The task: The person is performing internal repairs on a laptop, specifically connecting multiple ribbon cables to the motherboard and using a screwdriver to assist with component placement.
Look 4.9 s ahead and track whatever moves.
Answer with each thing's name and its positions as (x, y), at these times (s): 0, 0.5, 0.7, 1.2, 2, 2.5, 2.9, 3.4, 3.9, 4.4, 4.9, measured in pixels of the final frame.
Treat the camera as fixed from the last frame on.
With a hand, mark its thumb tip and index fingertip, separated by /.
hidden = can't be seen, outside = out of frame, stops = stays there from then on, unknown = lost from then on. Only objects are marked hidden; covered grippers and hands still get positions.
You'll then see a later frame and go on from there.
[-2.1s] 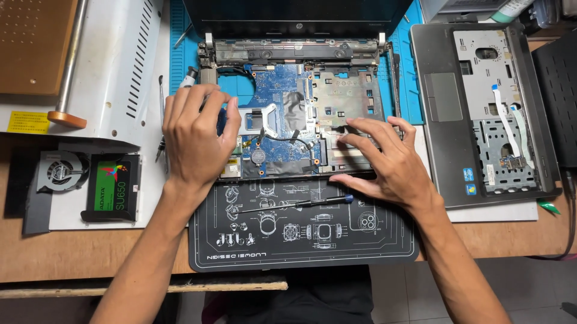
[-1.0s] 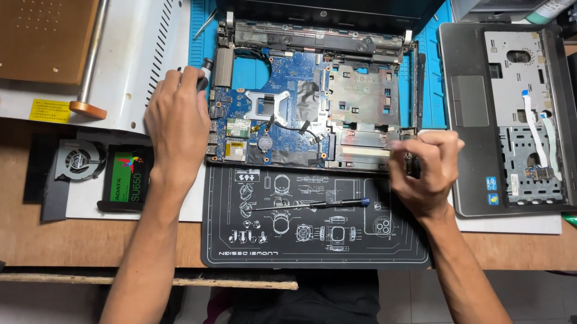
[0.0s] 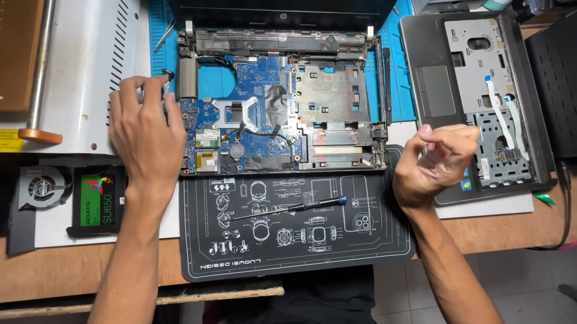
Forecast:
small circuit board with white ribbon cable: (502, 125) (502, 125) (502, 125) (502, 125) (502, 125) (502, 125) (502, 125) (506, 121) (460, 88) (352, 145) (357, 149)
left hand: (168, 94)/(165, 81) (177, 94)/(176, 82) (185, 101)/(189, 90) (210, 108)/(210, 101) (243, 123)/(242, 116) (252, 122)/(247, 116) (329, 137)/(330, 130) (407, 146)/(407, 142) (371, 153)/(377, 147) (351, 153)/(364, 141) (349, 154)/(363, 141)
right hand: (426, 131)/(431, 139) (404, 131)/(406, 139) (392, 134)/(393, 143) (392, 127)/(389, 141) (357, 146)/(353, 157) (351, 146)/(349, 159) (426, 142)/(429, 131) (508, 154)/(518, 145) (471, 132)/(487, 130) (374, 160)/(388, 144) (378, 161)/(390, 145)

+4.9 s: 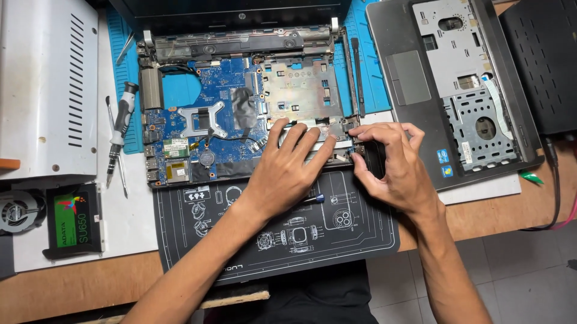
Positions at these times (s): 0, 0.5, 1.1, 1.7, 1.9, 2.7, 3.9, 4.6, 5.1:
black screwdriver with blue cap: (275, 210) (275, 210) (272, 208) (301, 138) (297, 130) (290, 135) (289, 136) (291, 132) (290, 131)
small circuit board with white ribbon cable: (328, 146) (328, 145) (288, 151) stops
left hand: (320, 151)/(333, 137) (322, 157)/(331, 142) (220, 110)/(229, 106) (236, 139)/(240, 127) (247, 142)/(243, 126) (232, 130)/(234, 129) (179, 105)/(193, 116) (182, 106)/(194, 115) (162, 97)/(182, 101)
right hand: (351, 156)/(359, 139) (354, 153)/(353, 128) (295, 205)/(293, 203) (309, 139)/(309, 127) (307, 128)/(306, 118) (304, 128)/(295, 132) (305, 133)/(306, 134) (304, 133)/(308, 131) (304, 137)/(306, 127)

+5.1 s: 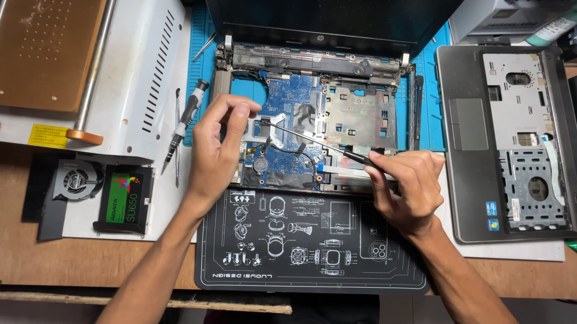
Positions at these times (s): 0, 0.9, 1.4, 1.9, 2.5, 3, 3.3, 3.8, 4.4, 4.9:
black screwdriver with blue cap: (348, 155) (370, 134) (249, 150) (190, 142) (171, 150) (183, 136) (171, 144) (164, 151) (173, 151) (182, 154)
left hand: (248, 105)/(262, 110) (239, 118)/(248, 110) (205, 89)/(213, 84) (199, 88)/(213, 85) (193, 87)/(212, 83) (181, 81)/(215, 85) (181, 81)/(210, 97) (178, 81)/(212, 89) stops
right hand: (368, 166)/(372, 156) (383, 149)/(403, 149) (269, 141)/(301, 108) (206, 138)/(192, 125) (175, 159)/(175, 132) (192, 137)/(195, 110) (185, 145)/(174, 128) (172, 158)/(168, 135) (172, 164)/(178, 141) (178, 168)/(191, 142)

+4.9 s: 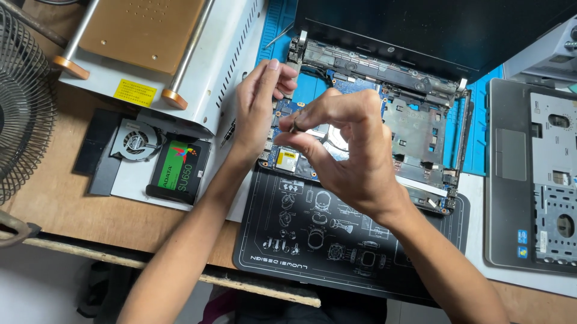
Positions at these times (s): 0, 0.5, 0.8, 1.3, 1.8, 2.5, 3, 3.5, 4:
black screwdriver with blue cap: (294, 129) (388, 130) (397, 152) (384, 166) (382, 168) (381, 175) (384, 178) (394, 174) (391, 173)
left hand: (274, 64)/(295, 76) (318, 91)/(326, 98) (352, 133)/(357, 115) (349, 130)/(356, 126) (346, 122)/(351, 126) (343, 124)/(343, 128) (336, 117)/(337, 122) (318, 96)/(322, 104) (326, 98)/(330, 112)
right hand: (278, 142)/(315, 118) (423, 143)/(420, 135) (420, 177)/(415, 165) (396, 189)/(394, 178) (398, 194)/(393, 181) (400, 204)/(393, 193) (405, 206)/(398, 194) (421, 217)/(417, 201) (417, 215)/(414, 199)

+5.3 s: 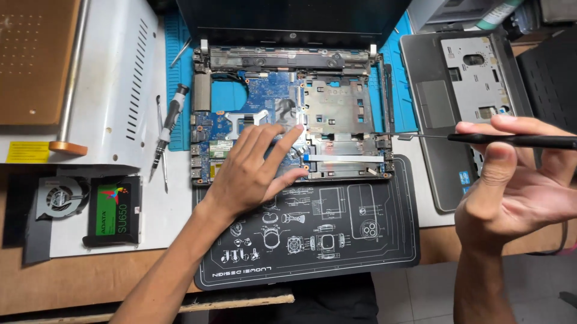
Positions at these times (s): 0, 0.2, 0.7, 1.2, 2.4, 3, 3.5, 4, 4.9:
black screwdriver with blue cap: (473, 139) (483, 150) (488, 159) (477, 154) (513, 169) (437, 169) (438, 162) (451, 155) (460, 157)
small circuit board with white ribbon cable: (350, 158) (350, 158) (350, 158) (350, 158) (350, 158) (350, 158) (363, 159) (373, 139) (402, 132)
left hand: (308, 173)/(299, 130) (323, 188)/(319, 158) (377, 220)/(387, 174) (387, 209)/(392, 171) (373, 172)/(369, 165) (369, 175)/(369, 167) (370, 177)/(370, 169) (376, 186)/(383, 170) (377, 185)/(393, 165)
right hand: (510, 134)/(553, 139) (506, 147)/(574, 145) (503, 154)/(573, 164) (485, 152)/(547, 153) (535, 167)/outside (408, 177)/(404, 157) (392, 177)/(397, 161) (418, 167)/(424, 148) (430, 166)/(437, 148)

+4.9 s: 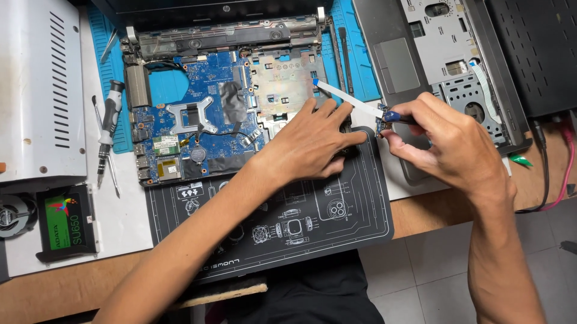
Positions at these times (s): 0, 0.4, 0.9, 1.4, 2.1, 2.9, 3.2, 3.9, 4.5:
black screwdriver with blue cap: (420, 121) (419, 122) (414, 123) (410, 123) (394, 137) (380, 139) (374, 139) (394, 128) (457, 114)
small circuit board with white ribbon cable: (355, 103) (346, 105) (335, 110) (332, 110) (312, 129) (306, 136) (303, 138) stops
left hand: (342, 162)/(356, 139) (331, 154)/(337, 149) (329, 152)/(343, 147) (320, 149)/(327, 150) (327, 156)/(330, 157) (331, 155)/(333, 155) (330, 156)/(331, 157) (330, 155)/(338, 146) (341, 163)/(346, 143)
right hand: (391, 135)/(396, 115) (392, 135)/(396, 116) (386, 136)/(391, 118) (383, 136)/(386, 119) (357, 152)/(356, 134) (352, 151)/(354, 134) (353, 150)/(357, 134) (370, 137)/(367, 120) (445, 112)/(454, 79)

